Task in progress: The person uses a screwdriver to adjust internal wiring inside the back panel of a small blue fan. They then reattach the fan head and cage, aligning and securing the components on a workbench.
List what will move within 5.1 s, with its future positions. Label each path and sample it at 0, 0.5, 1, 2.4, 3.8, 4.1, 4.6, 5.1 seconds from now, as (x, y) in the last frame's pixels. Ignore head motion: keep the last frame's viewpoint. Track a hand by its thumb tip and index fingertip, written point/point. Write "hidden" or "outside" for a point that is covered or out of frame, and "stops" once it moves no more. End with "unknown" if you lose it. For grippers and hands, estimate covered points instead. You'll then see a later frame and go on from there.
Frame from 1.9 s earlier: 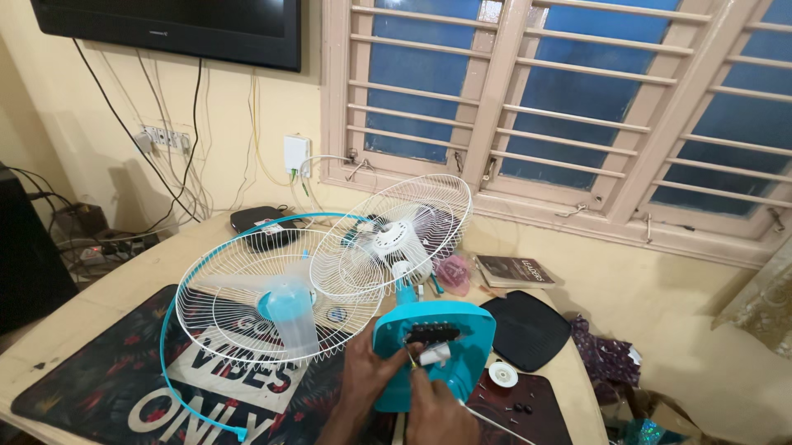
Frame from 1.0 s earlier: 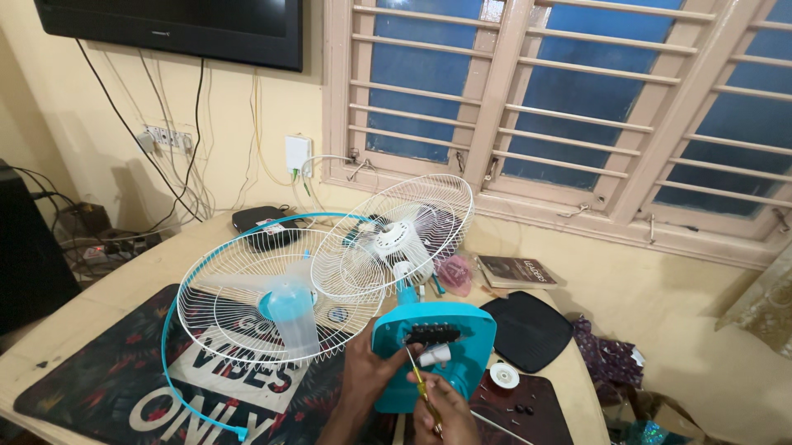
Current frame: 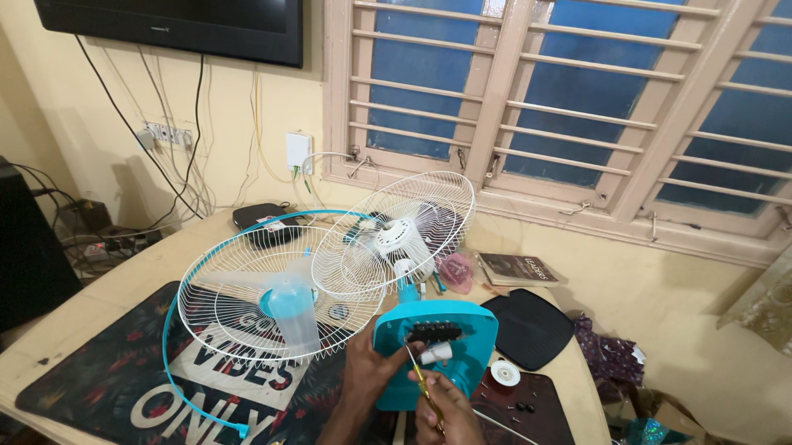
yellow-handled screwdriver: (423, 384) (420, 368) (414, 359) (419, 369) (486, 388) (472, 400) (480, 408) (490, 419)
right hand: (431, 380)/(412, 377) (425, 373)/(418, 373) (422, 389)/(422, 352) (428, 375)/(414, 376) (486, 397)/(491, 391) (471, 407)/(474, 401) (452, 383)/(453, 379) (419, 363)/(418, 353)

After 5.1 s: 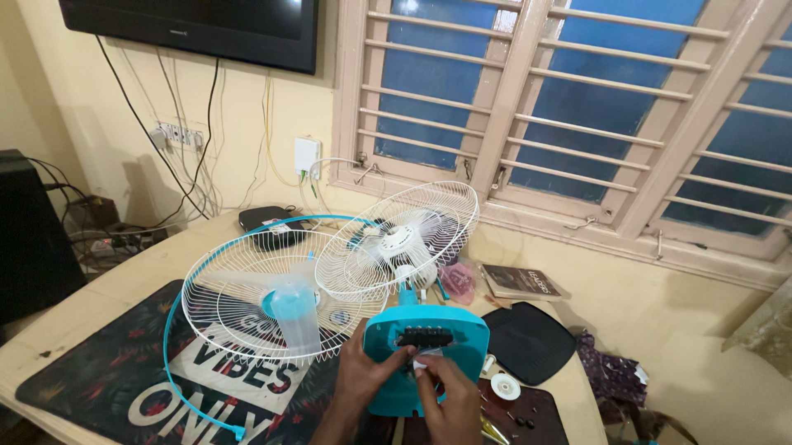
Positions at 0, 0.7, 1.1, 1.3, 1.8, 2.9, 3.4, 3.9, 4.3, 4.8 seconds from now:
left hand: (412, 350)/(393, 326) (413, 348)/(385, 322) (402, 366)/(368, 336) (397, 368)/(384, 355) (402, 354)/(397, 342) (402, 353)/(392, 355) (406, 348)/(395, 360) (393, 368)/(401, 343) (393, 366)/(403, 341) (403, 355)/(401, 347)
right hand: (421, 369)/(420, 360) (453, 335)/(484, 311) (430, 337)/(461, 304) (429, 339)/(461, 306) (431, 339)/(464, 307) (428, 340)/(461, 307) (429, 340)/(463, 308) stops

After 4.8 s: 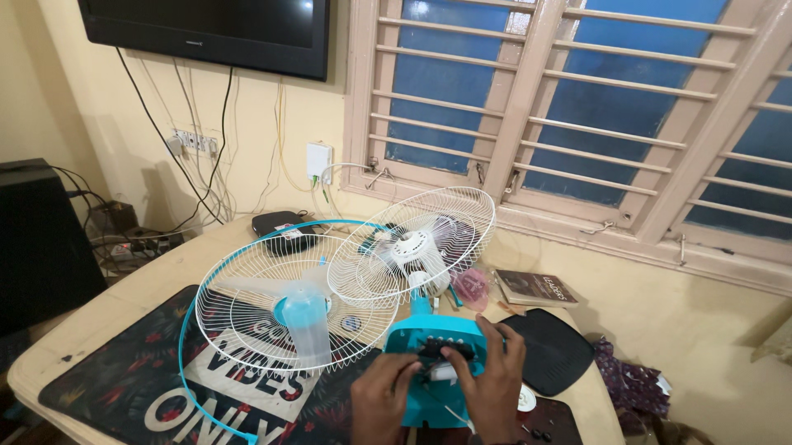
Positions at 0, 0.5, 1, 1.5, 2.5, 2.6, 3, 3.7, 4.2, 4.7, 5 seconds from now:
left hand: (414, 366)/(412, 358) (425, 363)/(432, 357) (426, 359)/(434, 356) (429, 364)/(439, 360) (427, 370)/(425, 356) (429, 372)/(424, 358) (428, 372)/(425, 360) (413, 371)/(416, 358) (410, 362)/(370, 331) (442, 363)/(390, 312) (435, 364)/(381, 315)
right hand: (446, 351)/(481, 319) (454, 347)/(482, 315) (446, 371)/(454, 355) (442, 369)/(444, 361) (520, 425)/(521, 420) (516, 427)/(517, 423) (519, 433)/(519, 426) (477, 403)/(476, 393) (486, 398)/(487, 390) (510, 411)/(515, 402) (486, 435)/(494, 415)

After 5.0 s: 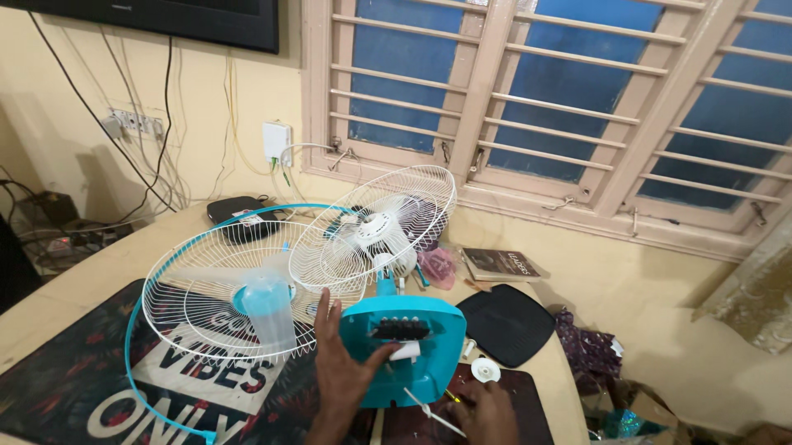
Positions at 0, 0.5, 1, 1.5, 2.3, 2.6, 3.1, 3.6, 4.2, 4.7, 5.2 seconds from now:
yellow-handled screwdriver: (454, 398) (480, 384) (504, 371) (438, 395) (420, 393) (421, 393) (421, 394) (421, 394) (422, 391) stops
left hand: (395, 347)/(336, 301) (403, 357)/(336, 299) (396, 362)/(329, 296) (393, 359)/(318, 303) (393, 362)/(324, 305) (392, 361)/(327, 304) (387, 359)/(331, 303) (381, 353)/(329, 300) (390, 356)/(369, 319) stops
right hand: (450, 409)/(458, 389) (468, 385)/(471, 377) (501, 383)/(506, 376) (437, 398)/(439, 378) (425, 398)/(422, 374) (428, 402)/(424, 375) (431, 401)/(424, 377) (431, 402)/(425, 381) (427, 394)/(425, 387) (428, 394)/(429, 379) (427, 394)/(425, 388)

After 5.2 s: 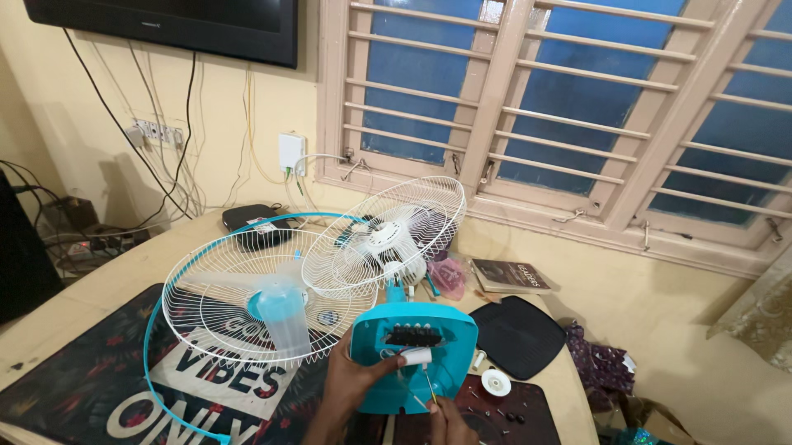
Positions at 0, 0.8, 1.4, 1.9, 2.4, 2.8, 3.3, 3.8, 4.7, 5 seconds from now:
left hand: (402, 361)/(387, 328) (405, 361)/(390, 324) (404, 360)/(389, 327) (403, 361)/(388, 329) (403, 363)/(386, 329) (401, 363)/(387, 329) (398, 364)/(384, 332) (398, 368)/(382, 331) (400, 363)/(371, 328) (401, 363)/(368, 322)

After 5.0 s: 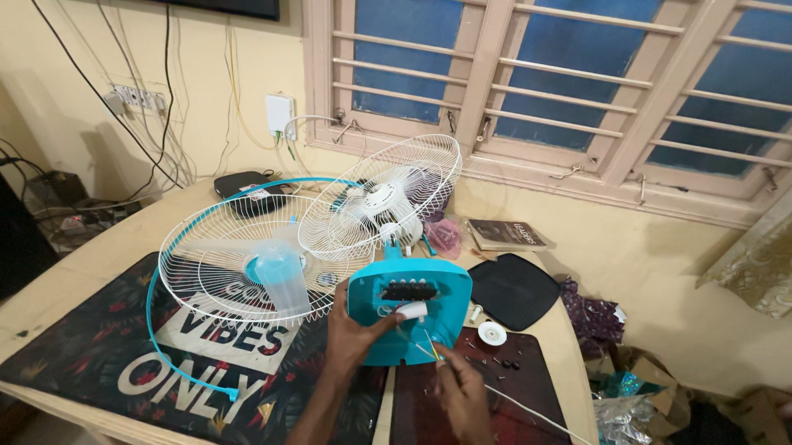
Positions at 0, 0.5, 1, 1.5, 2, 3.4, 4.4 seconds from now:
yellow-handled screwdriver: (436, 352) (434, 352) (434, 350) (431, 335) (428, 332) (437, 359) (433, 354)

